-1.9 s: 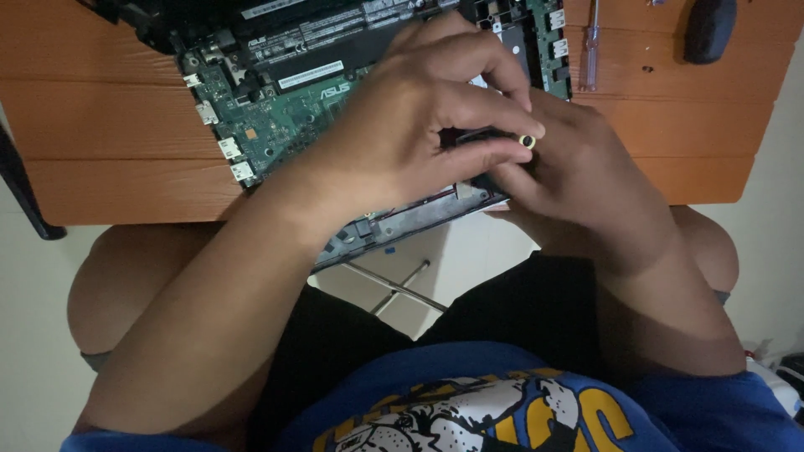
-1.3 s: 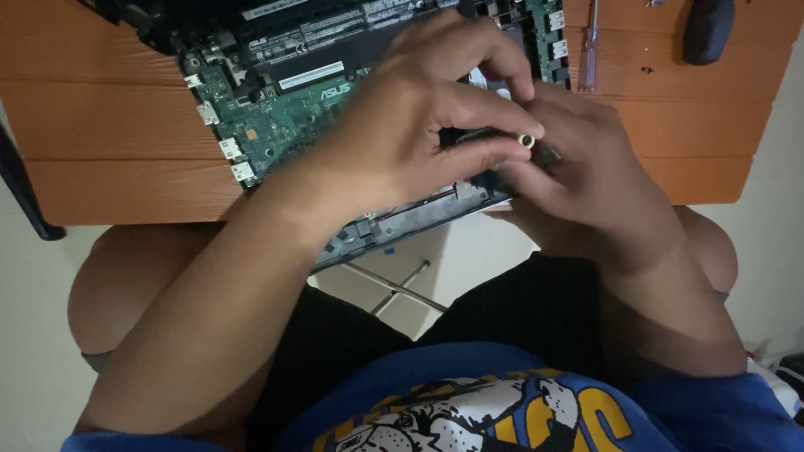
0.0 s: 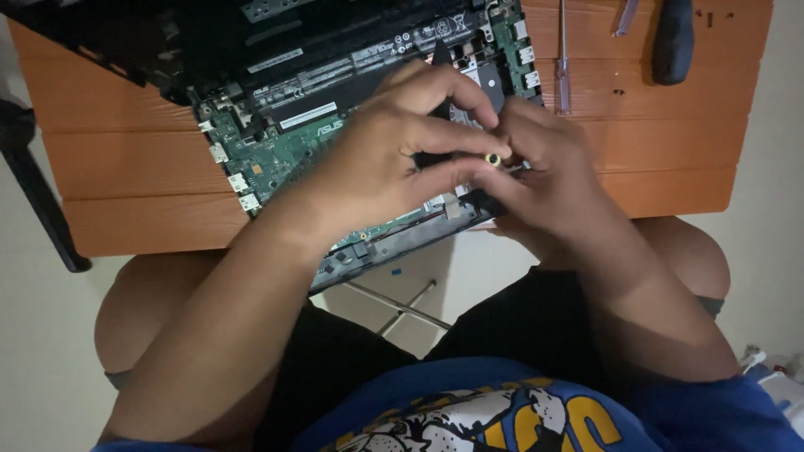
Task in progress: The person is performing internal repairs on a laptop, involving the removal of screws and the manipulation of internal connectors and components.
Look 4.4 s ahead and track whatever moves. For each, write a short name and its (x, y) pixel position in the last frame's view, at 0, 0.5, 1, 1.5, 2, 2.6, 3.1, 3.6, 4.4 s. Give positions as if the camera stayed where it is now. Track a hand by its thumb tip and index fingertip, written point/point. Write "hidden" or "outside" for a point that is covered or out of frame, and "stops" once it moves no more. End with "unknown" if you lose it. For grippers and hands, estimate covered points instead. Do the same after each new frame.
black precision screwdriver with yellow cap: (495, 161) (492, 163) (499, 165) (677, 68) (648, 67) (665, 43) (718, 34) outside (725, 50)
left hand: (483, 172)/(505, 150) (487, 174)/(504, 155) (491, 179)/(514, 146) (479, 171)/(505, 130) (488, 167)/(511, 147) (469, 132)/(458, 110) (445, 127)/(454, 110) (446, 126)/(462, 108) (451, 122)/(464, 110)
right hand: (468, 165)/(500, 167) (471, 171)/(478, 165) (472, 168)/(479, 153) (660, 94)/(647, 99) (629, 92)/(639, 97) (634, 50)/(644, 81) (685, 48)/(678, 62) (776, 42)/(757, 56) (696, 61)/(687, 87)

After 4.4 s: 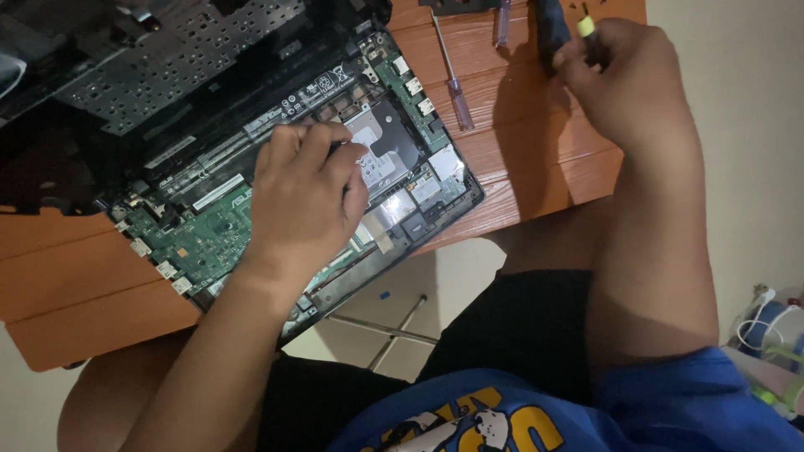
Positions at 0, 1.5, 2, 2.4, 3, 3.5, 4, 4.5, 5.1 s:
black precision screwdriver with yellow cap: (592, 40) (509, 37) (401, 106) (374, 113) (363, 120) (394, 101) (396, 103) (393, 103) (384, 98)
left hand: (351, 166)/(361, 151) (351, 169)/(358, 151) (354, 171)/(342, 123) (352, 162)/(336, 112) (352, 161)/(335, 113) (350, 165)/(339, 122) (350, 165)/(342, 123) stops
right hand: (570, 55)/(570, 79) (493, 43)/(493, 33) (380, 108)/(384, 104) (383, 100)/(366, 95) (374, 99)/(358, 99) (381, 109)/(366, 101) (382, 113)/(367, 100) (373, 111)/(366, 98) (374, 105)/(371, 97)

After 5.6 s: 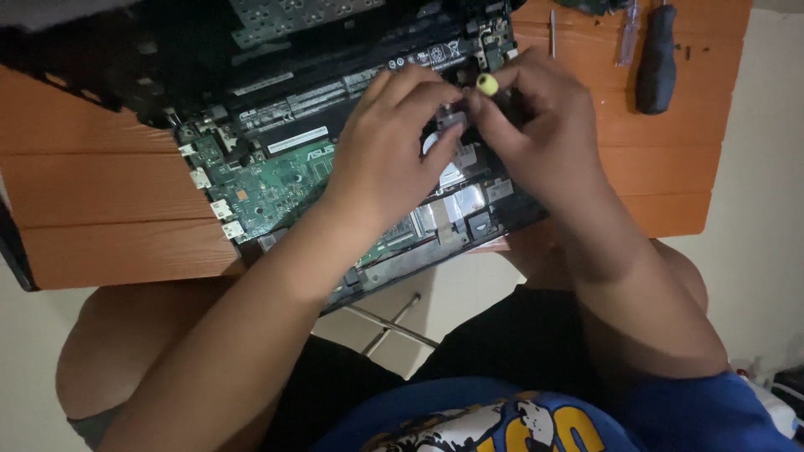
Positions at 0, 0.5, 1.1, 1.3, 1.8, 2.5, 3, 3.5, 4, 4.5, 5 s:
black precision screwdriver with yellow cap: (498, 93) (507, 100) (511, 112) (510, 121) (508, 119) (551, 81) (488, 123) (512, 112) (517, 119) (527, 97) (488, 87)
left hand: (458, 130)/(456, 99) (462, 115)/(457, 113) (458, 112)/(456, 115) (456, 107)/(459, 109) (461, 101)/(467, 100) (455, 104)/(460, 103) (453, 103)/(455, 110) (466, 119)/(466, 114) (468, 124)/(472, 127) (456, 124)/(455, 125) (454, 144)/(434, 118)
right hand: (472, 98)/(475, 100) (473, 108)/(466, 116) (475, 104)/(468, 97) (472, 109)/(468, 101) (480, 102)/(480, 97) (508, 94)/(512, 100) (485, 124)/(480, 115) (475, 118)/(486, 117) (475, 125)/(479, 118) (490, 98)/(503, 103) (473, 89)/(477, 90)

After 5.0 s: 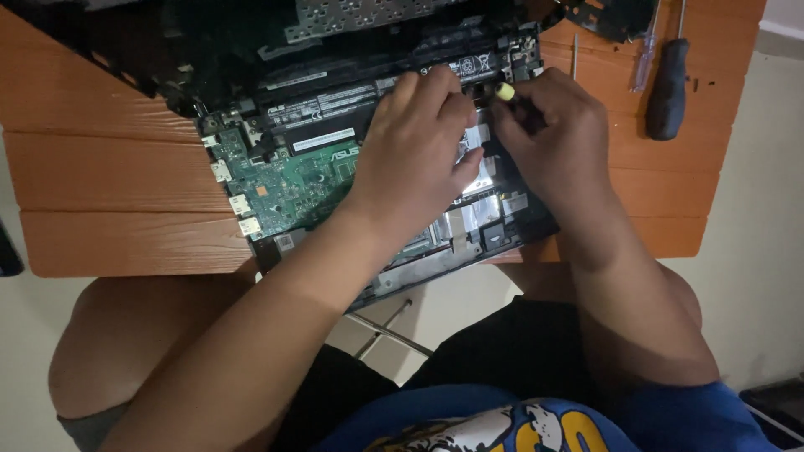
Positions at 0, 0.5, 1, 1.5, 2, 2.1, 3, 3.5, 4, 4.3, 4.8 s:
black precision screwdriver with yellow cap: (516, 102) (517, 101) (515, 105) (527, 105) (529, 105) (530, 105) (625, 63) (585, 68) (578, 72) (576, 75) (583, 80)
right hand: (500, 103)/(505, 104) (499, 100)/(505, 104) (504, 105)/(504, 102) (504, 106)/(499, 95) (504, 107)/(500, 99) (504, 108)/(500, 98) (627, 59)/(572, 75) (581, 66)/(560, 74) (577, 69)/(556, 74) (575, 68)/(555, 75) (568, 83)/(553, 86)

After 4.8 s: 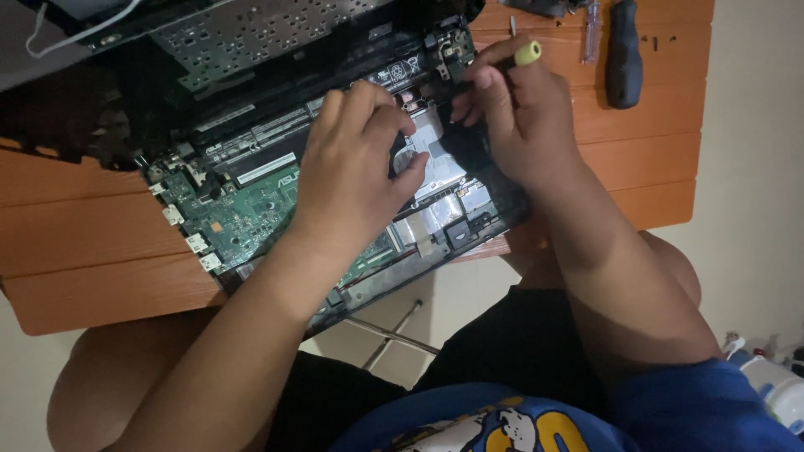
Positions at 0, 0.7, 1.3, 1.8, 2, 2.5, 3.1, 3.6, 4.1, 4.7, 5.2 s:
black precision screwdriver with yellow cap: (500, 67) (494, 89) (481, 90) (478, 93) (473, 87) (476, 95) (480, 99) (472, 89) stops
left hand: (421, 157)/(405, 135) (400, 110)/(479, 89) (488, 98)/(488, 69) (479, 100)/(487, 74) (475, 94)/(482, 70) (472, 101)/(488, 76) (472, 106)/(490, 79) (473, 101)/(484, 69) stops
right hand: (483, 73)/(475, 77) (462, 95)/(453, 97) (459, 100)/(457, 99) (458, 103)/(468, 104) (461, 98)/(477, 110) (458, 90)/(484, 107) (456, 91)/(485, 108) (458, 99)/(461, 94) (455, 101)/(456, 81) (453, 91)/(474, 99) (461, 104)/(458, 94)

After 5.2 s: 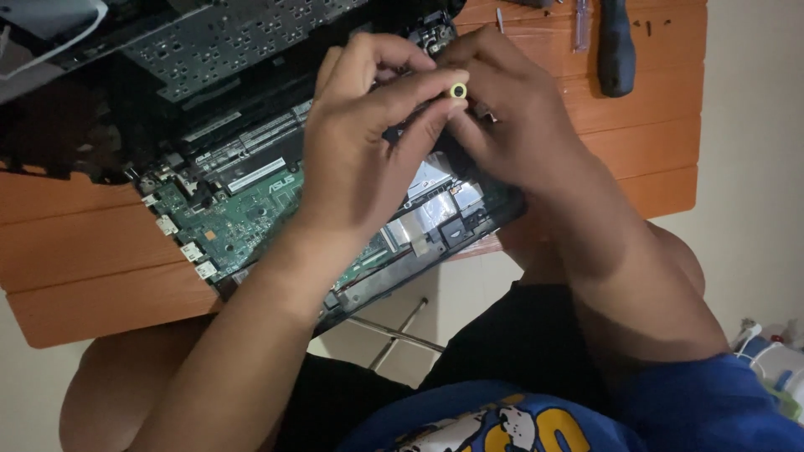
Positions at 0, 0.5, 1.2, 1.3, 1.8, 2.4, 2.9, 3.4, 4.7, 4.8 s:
black precision screwdriver with yellow cap: (459, 92) (455, 89) (620, 27) (593, 22) (560, 8) (579, 9) (575, 199) (517, 182) (510, 187) (508, 188)
left hand: (453, 97)/(465, 70) (454, 98)/(465, 68) (421, 121)/(412, 104) (417, 122)/(407, 106) (401, 152)/(400, 127) (437, 214)/(434, 157) (474, 273)/(460, 163) (467, 259)/(462, 166) stops
right hand: (442, 103)/(442, 93) (441, 98)/(451, 94) (595, 40)/(611, 60) (584, 34)/(608, 52) (552, 18)/(561, 18) (567, 19)/(572, 31) (547, 196)/(553, 191) (510, 188)/(512, 176) (501, 184)/(506, 181) (502, 185)/(506, 180)

